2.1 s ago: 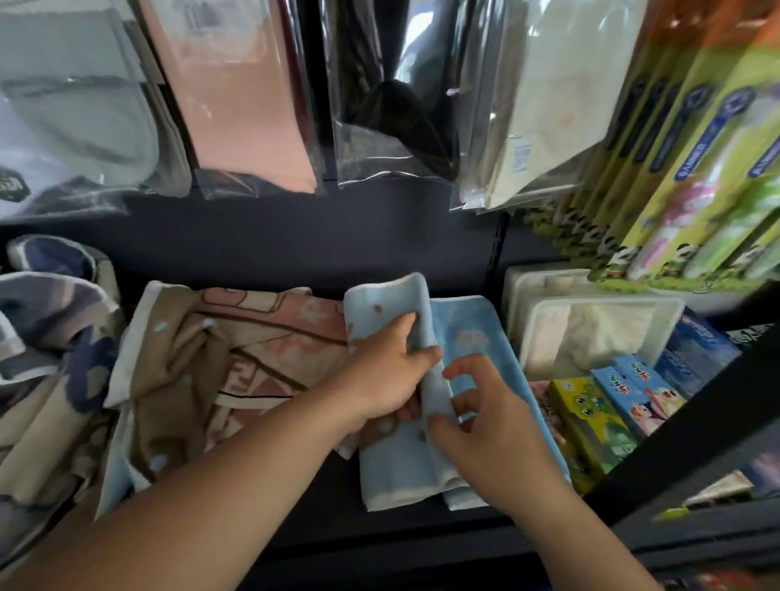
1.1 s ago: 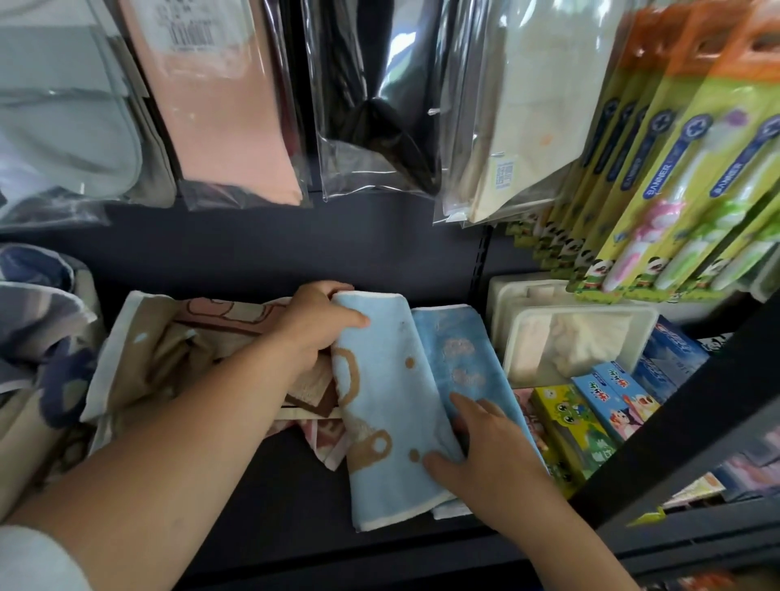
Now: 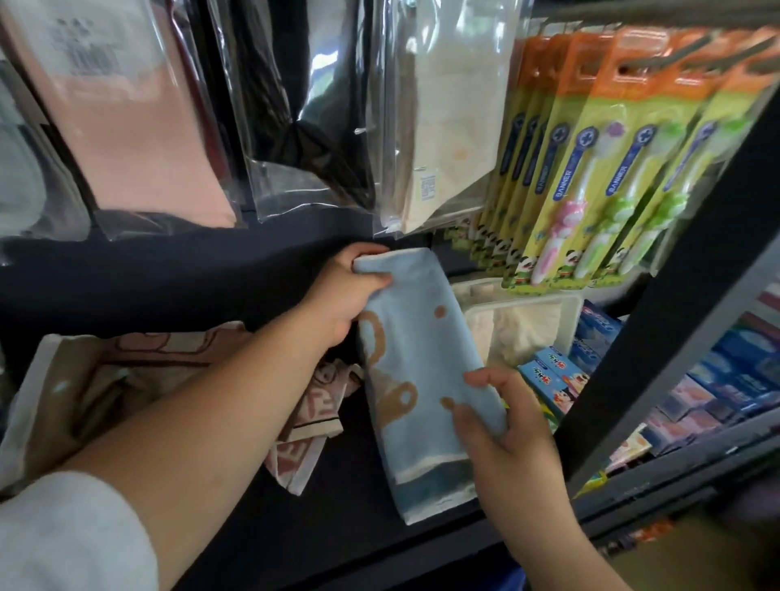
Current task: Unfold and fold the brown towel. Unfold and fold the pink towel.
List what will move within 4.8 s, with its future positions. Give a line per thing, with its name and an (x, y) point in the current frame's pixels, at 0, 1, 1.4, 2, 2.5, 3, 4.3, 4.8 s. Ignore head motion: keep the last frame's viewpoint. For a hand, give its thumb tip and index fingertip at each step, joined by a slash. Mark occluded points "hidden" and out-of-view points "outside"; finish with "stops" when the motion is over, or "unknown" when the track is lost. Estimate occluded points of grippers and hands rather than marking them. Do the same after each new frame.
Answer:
folded light blue towel with brown print: (420, 363) (417, 390) (410, 393) (295, 499) stops
brown dotted towel with blue reverse side: (79, 396) (79, 396) (79, 396) (79, 396) (79, 396) (79, 396) outside outside
pink duck towel with beige reverse and brown border: (158, 380) (158, 380) (158, 380) (200, 388) (164, 392) (176, 425) (402, 377) (402, 377)
left hand: (391, 280)/(392, 252) (416, 328)/(418, 306) (433, 359)/(439, 326) (169, 390)/(138, 337) (78, 439)/(81, 387) (131, 366)/(150, 339) (137, 463)/(126, 434) (18, 482)/(3, 518)
right hand: (458, 402)/(466, 379) (439, 441)/(441, 411) (397, 433)/(420, 375) (272, 386)/(278, 345) (258, 327)/(256, 330) (205, 321)/(199, 316) (134, 555)/(153, 542) (80, 538)/(93, 540)

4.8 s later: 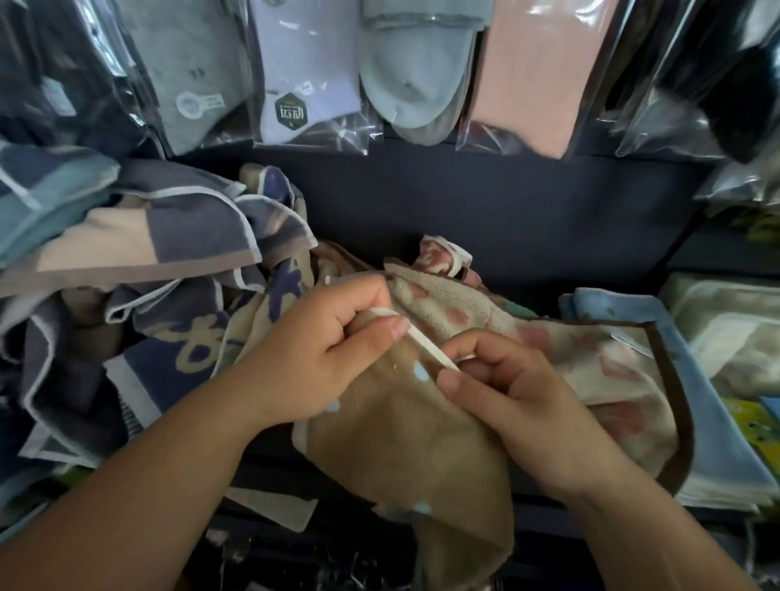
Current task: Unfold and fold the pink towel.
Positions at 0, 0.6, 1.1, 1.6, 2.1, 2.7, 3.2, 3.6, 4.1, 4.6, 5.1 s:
brown dotted towel with blue reverse side: (408, 439) (464, 401) (454, 369) (457, 361) (467, 351) (460, 351) (459, 360) (438, 377) (468, 385) (547, 373) (549, 414)
left hand: (407, 318)/(376, 341) (315, 246)/(294, 259) (272, 242)/(242, 254) (326, 279)/(318, 227) (335, 357)/(286, 346) (280, 352)/(282, 341) (273, 351)/(288, 314) (238, 350)/(269, 312) (298, 359)/(333, 285) (638, 383)/(653, 315) (579, 290)/(567, 268)
right hand: (432, 376)/(433, 382) (590, 407)/(593, 412) (681, 281)/(671, 291) (592, 288)/(602, 278) (434, 469)/(455, 461) (513, 470)/(491, 443) (482, 457)/(456, 448) (432, 460)/(428, 443) (414, 450)/(413, 365) (722, 357)/(656, 347) (659, 449)/(686, 437)

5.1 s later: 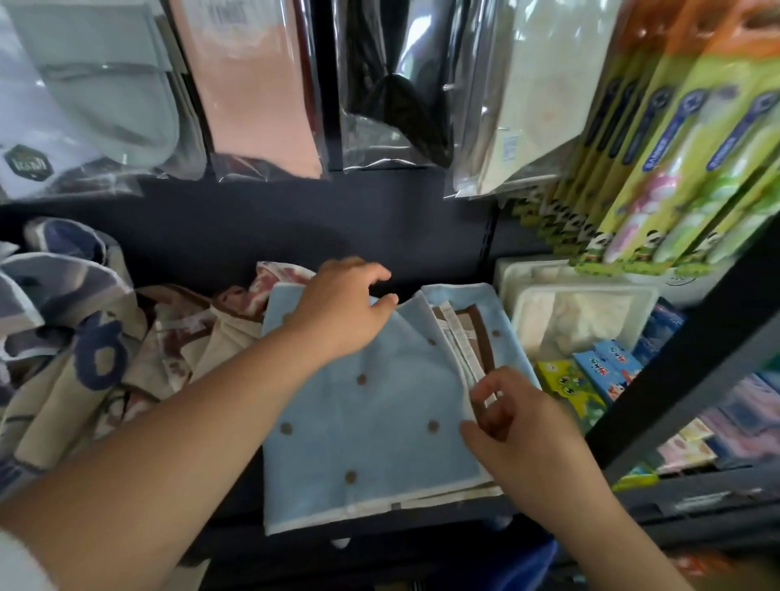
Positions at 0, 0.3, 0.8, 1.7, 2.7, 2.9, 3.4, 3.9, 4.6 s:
brown dotted towel with blue reverse side: (372, 414) (379, 410) (392, 408) (371, 409) (384, 410) (396, 402) (438, 401) (444, 398) (444, 385)
left hand: (394, 291)/(387, 272) (420, 298)/(405, 290) (429, 271)/(431, 278) (304, 326)/(282, 341) (319, 394)/(327, 345) (367, 366)/(372, 316) (486, 345)/(457, 316) (445, 312)/(429, 285) (440, 288)/(425, 284)
right hand: (461, 423)/(473, 408) (480, 420)/(477, 426) (504, 430)/(484, 419) (354, 416)/(358, 348) (357, 425)/(366, 343) (426, 391)/(415, 362) (469, 437)/(497, 373) (493, 448)/(485, 441) (454, 375)/(496, 309)

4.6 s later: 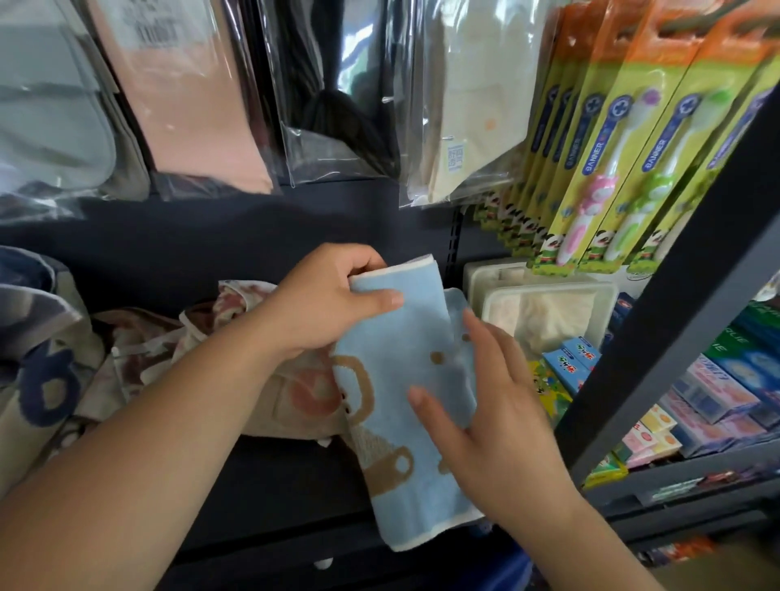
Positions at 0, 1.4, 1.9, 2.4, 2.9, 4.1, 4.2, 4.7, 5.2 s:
brown dotted towel with blue reverse side: (408, 396) (419, 364) (429, 377) (419, 339) (422, 373) (389, 365) stops
pink duck towel with beige reverse and brown border: (286, 396) (269, 405) (280, 404) (251, 395) (251, 395) (244, 434) (235, 449) (247, 428) (273, 377)
left hand: (402, 298)/(386, 294) (259, 370)/(232, 387) (286, 351)/(290, 309) (413, 321)/(422, 319) (428, 369)/(422, 322) (180, 391)/(131, 413) (168, 392)/(112, 416) (169, 399)/(141, 398) (36, 245)/(55, 253)
right hand: (414, 386)/(456, 316) (448, 296)/(450, 299) (468, 319)/(476, 320) (462, 275)/(467, 276) (455, 354)/(458, 338) (254, 379)/(259, 365) (216, 416)/(205, 349) (282, 325)/(287, 349) (372, 306)/(382, 310)

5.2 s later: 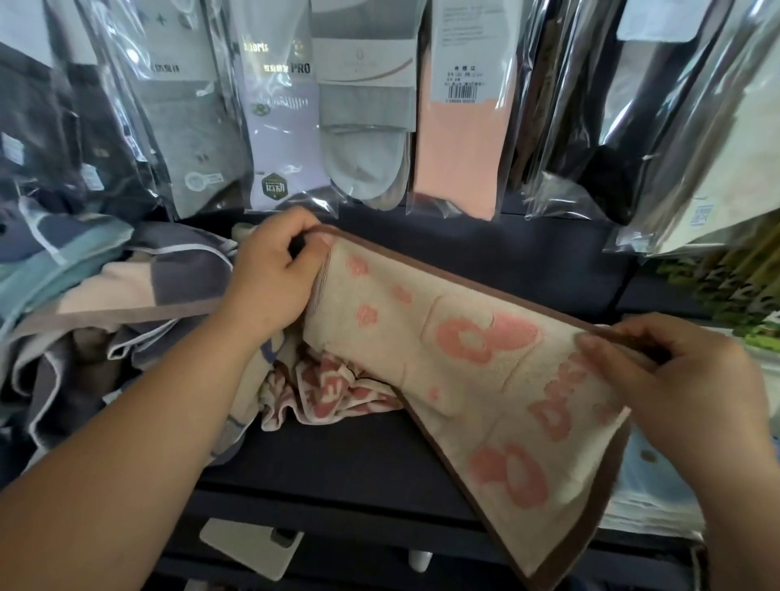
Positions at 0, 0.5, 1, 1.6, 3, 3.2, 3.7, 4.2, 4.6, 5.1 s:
pink duck towel with beige reverse and brown border: (481, 378) (355, 382) (352, 398) (338, 398) (413, 406) (420, 401) (384, 388) (324, 409) (336, 408) (335, 410)
left hand: (322, 234)/(328, 242) (201, 163)/(186, 196) (266, 305)/(260, 275) (189, 371)/(167, 379) (467, 355)/(476, 360) (381, 335)/(370, 328) (322, 310)/(317, 319) (269, 349)/(257, 322) (394, 321)/(407, 311) (390, 331)/(383, 336)
right hand: (582, 338)/(594, 343) (637, 267)/(627, 282) (437, 321)/(453, 277) (337, 397)/(355, 326) (458, 408)/(470, 374) (460, 415)/(474, 390) (446, 410)/(442, 385) (382, 429)/(382, 395) (401, 447)/(403, 460) (402, 459)/(408, 476)

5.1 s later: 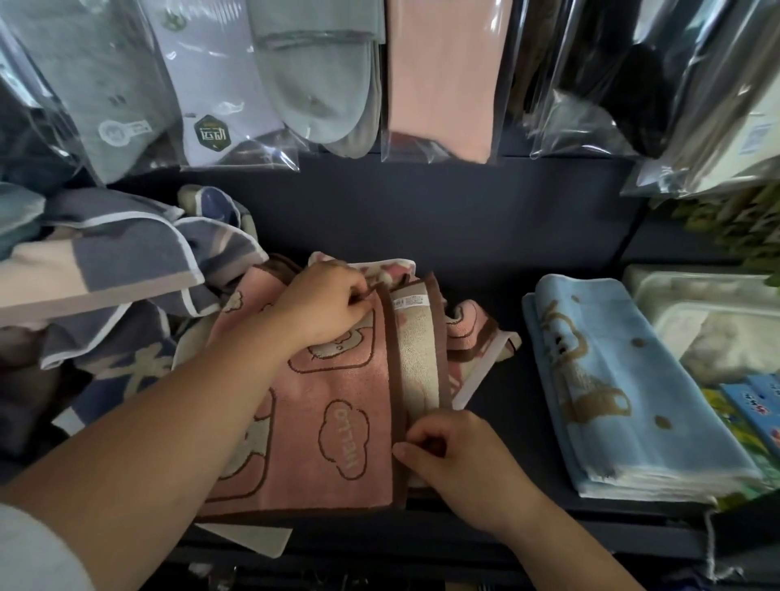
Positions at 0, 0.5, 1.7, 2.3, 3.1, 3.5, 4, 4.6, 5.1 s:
pink duck towel with beige reverse and brown border: (317, 396) (334, 380) (348, 398) (345, 394) (417, 395) (421, 392) (416, 394) (428, 372) (559, 393)
left hand: (375, 301)/(368, 308) (391, 240)/(387, 248) (290, 352)/(250, 317) (277, 330)/(281, 329) (423, 312)/(425, 285) (446, 310)/(437, 291) (435, 301)/(417, 270) (446, 262)/(437, 259) (542, 257)/(521, 262)
right hand: (395, 444)/(403, 463) (431, 418)/(444, 447) (338, 405)/(338, 335) (332, 431)/(347, 339) (469, 369)/(427, 386) (457, 408)/(467, 380) (457, 418)/(470, 419) (451, 431)/(471, 451) (614, 468)/(646, 426)

